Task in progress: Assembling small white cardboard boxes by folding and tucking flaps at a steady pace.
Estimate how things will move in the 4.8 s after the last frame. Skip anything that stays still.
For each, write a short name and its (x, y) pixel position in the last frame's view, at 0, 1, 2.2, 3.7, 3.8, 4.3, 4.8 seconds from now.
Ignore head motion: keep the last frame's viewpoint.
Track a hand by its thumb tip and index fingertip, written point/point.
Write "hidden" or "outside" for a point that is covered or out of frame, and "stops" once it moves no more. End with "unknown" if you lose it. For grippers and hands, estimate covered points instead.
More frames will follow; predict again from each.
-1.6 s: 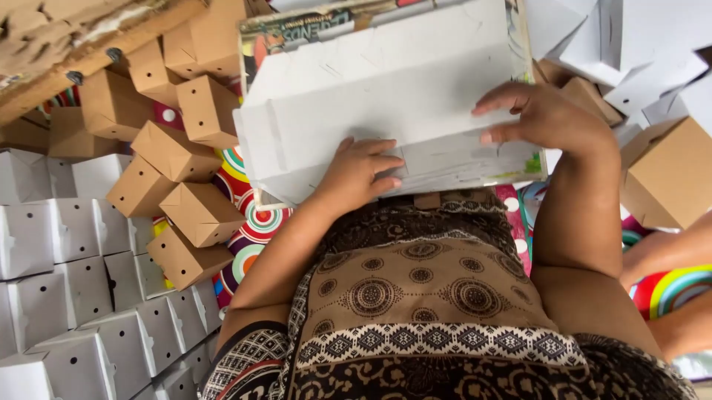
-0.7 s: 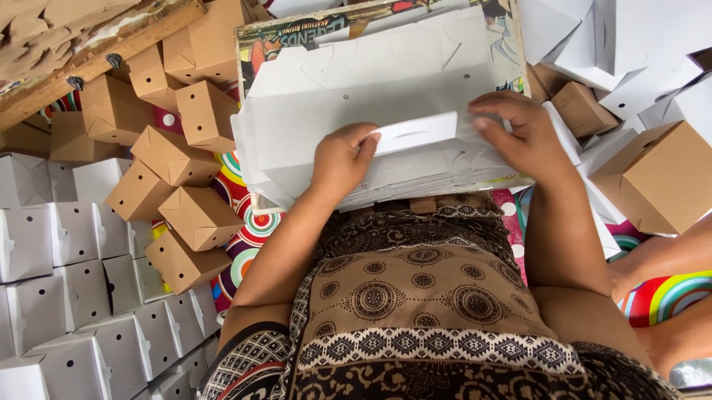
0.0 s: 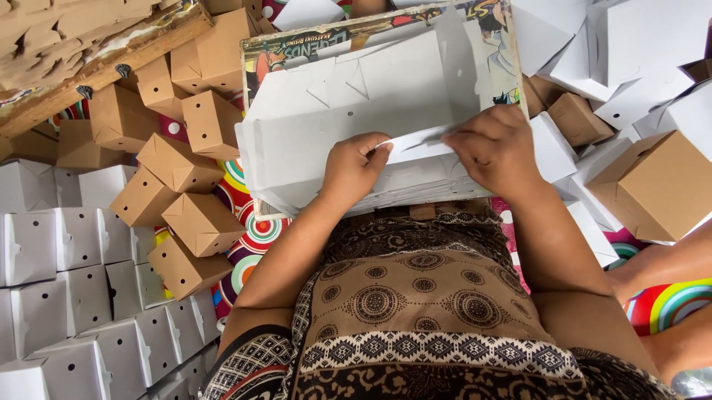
white cardboard box folded from a flat sheet: (373, 106) (356, 82) (364, 108) (431, 106) (425, 110) (436, 98) (395, 97)
left hand: (384, 148)/(393, 145) (349, 113)/(350, 110) (390, 142)/(376, 115) (381, 172)/(391, 169) (388, 179)/(400, 178) (404, 146)/(415, 148) (418, 157)/(420, 149)
right hand: (448, 134)/(450, 143) (394, 160)/(399, 140) (416, 124)/(405, 128) (458, 178)/(446, 157) (447, 173)/(441, 171) (455, 135)/(457, 129) (437, 155)/(430, 161)

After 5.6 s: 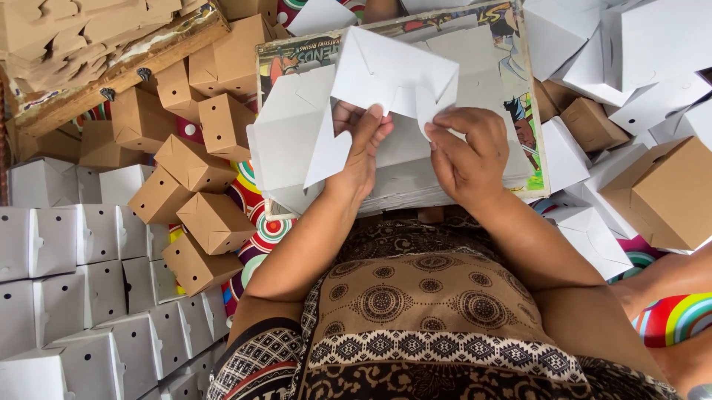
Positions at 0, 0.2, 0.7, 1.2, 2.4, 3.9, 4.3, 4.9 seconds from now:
white cardboard box folded from a flat sheet: (387, 83) (387, 84) (385, 85) (381, 89) (383, 100) (406, 115) (412, 112) (414, 112)
left hand: (376, 106)/(369, 106) (370, 105)/(365, 105) (373, 101)/(361, 113) (382, 104)/(363, 109) (403, 108)/(396, 116) (348, 117)/(349, 94) (362, 128)/(356, 107) (370, 133)/(367, 128)
right hand: (433, 136)/(423, 128) (429, 137)/(420, 138) (426, 136)/(417, 141) (420, 140)/(413, 146) (415, 123)/(415, 129) (452, 126)/(459, 116) (468, 93)/(459, 101) (457, 112)/(457, 121)

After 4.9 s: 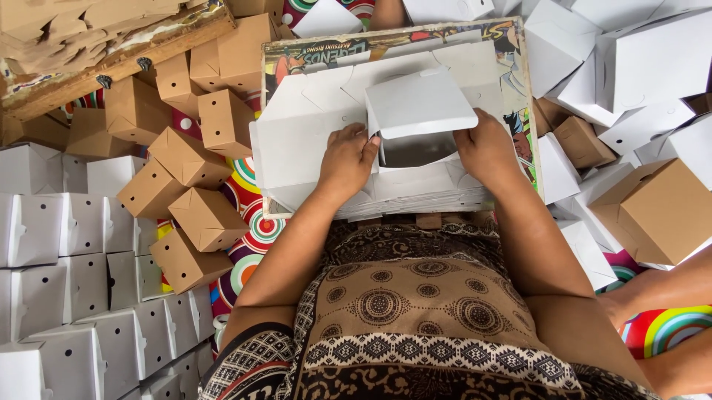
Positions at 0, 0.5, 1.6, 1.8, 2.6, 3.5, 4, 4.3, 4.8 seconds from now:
white cardboard box folded from a flat sheet: (421, 120) (422, 118) (416, 117) (415, 116) (416, 114) outside hidden hidden hidden
white cardboard box folded from a flat sheet: (384, 131) (384, 131) (384, 131) (384, 131) (384, 131) (384, 131) (405, 124) (406, 118) (402, 118)
left hand: (376, 137)/(373, 133) (390, 153)/(363, 91) (384, 131)/(366, 96) (381, 142)/(366, 107) (388, 156)/(398, 136) (362, 149)/(357, 124) (401, 192)/(399, 161) (408, 198)/(410, 177) (388, 157)/(393, 156)
right hand: (462, 122)/(461, 131) (448, 141)/(475, 78) (446, 133)/(447, 99) (443, 140)/(445, 103) (454, 130)/(474, 94) outside (474, 181)/(466, 146) (485, 192)/(478, 172) (496, 185)/(485, 156)

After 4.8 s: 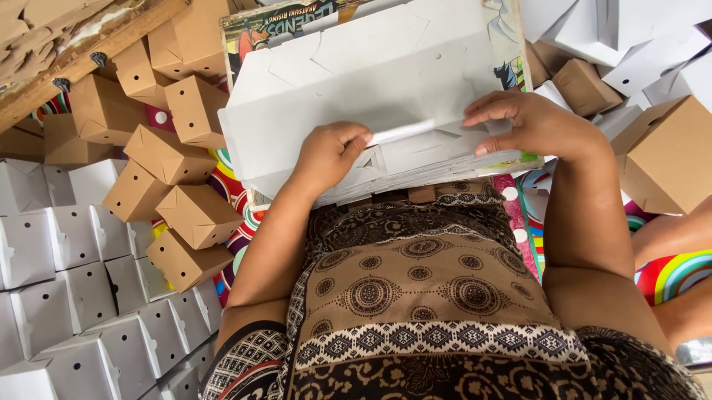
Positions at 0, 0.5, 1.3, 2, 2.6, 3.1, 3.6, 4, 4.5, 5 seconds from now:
white cardboard box folded from a flat sheet: (365, 100) (361, 94) (340, 62) (328, 73) (351, 84) (350, 80) (352, 71) (404, 91) (407, 85) (395, 70)
left hand: (362, 140)/(369, 138) (362, 128)/(365, 138) (319, 57)/(326, 52) (311, 95)/(309, 98) (356, 114)/(345, 106) (350, 113)/(335, 103) (375, 118)/(365, 96) (386, 194)/(398, 167) (336, 156)/(354, 140) (362, 149)/(372, 145)
right hand: (480, 157)/(467, 125) (446, 114)/(446, 112) (393, 148)/(391, 128) (367, 140)/(370, 119) (404, 109)/(384, 113) (412, 113)/(397, 121) (393, 82)/(388, 87) (440, 39)/(445, 21) (484, 56)/(485, 53) (414, 169)/(404, 137)

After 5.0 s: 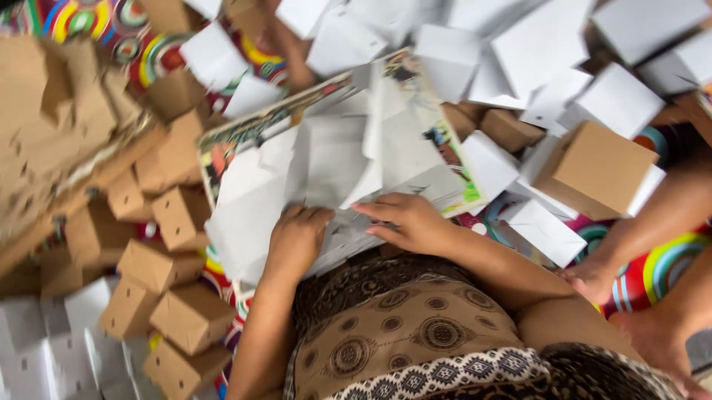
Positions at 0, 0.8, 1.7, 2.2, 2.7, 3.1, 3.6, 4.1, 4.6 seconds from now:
white cardboard box folded from a flat sheet: (339, 150) (345, 153) (364, 162) (384, 141) (336, 154) (321, 166) (290, 173) (288, 199) (281, 225)
left hand: (324, 221)/(333, 215) (357, 225)/(361, 218) (354, 204)/(365, 206) (348, 192)/(350, 206) (357, 197)/(352, 209) (346, 207)/(346, 211) (275, 188)/(279, 191) (293, 207)/(286, 207) (309, 208)/(297, 202)
right hand: (369, 229)/(352, 205) (385, 201)/(380, 199) (401, 182)/(402, 176) (419, 163)/(425, 157) (369, 201)/(370, 203) (365, 209)/(351, 212) (358, 230)/(361, 183) (344, 224)/(332, 220) (346, 218)/(336, 214)

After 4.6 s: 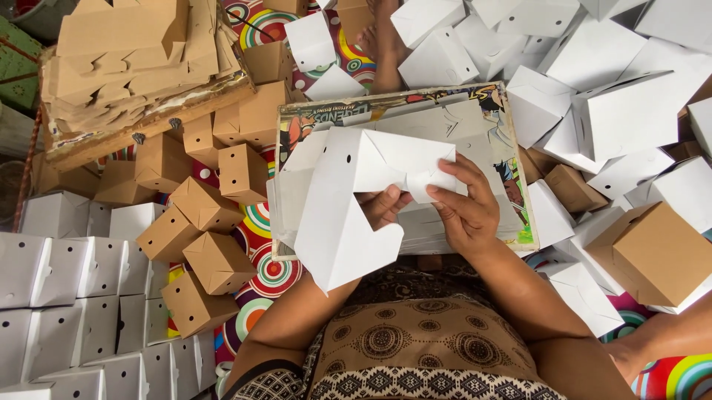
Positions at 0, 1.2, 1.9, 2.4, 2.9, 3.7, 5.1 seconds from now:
white cardboard box folded from a flat sheet: (369, 183) (421, 179) (420, 175) (420, 177) (423, 174) (431, 158) hidden
left hand: (397, 178)/(390, 168) (369, 199)/(354, 156) (380, 183)/(378, 169) (378, 184)/(379, 180) (382, 180)/(385, 188) (397, 196)/(401, 171) (401, 247)/(401, 226)
right hand: (433, 197)/(425, 189) (471, 183)/(474, 155) (462, 173)/(454, 169) (458, 162)/(456, 156) (460, 179)/(455, 165) (466, 185)/(459, 162) unknown

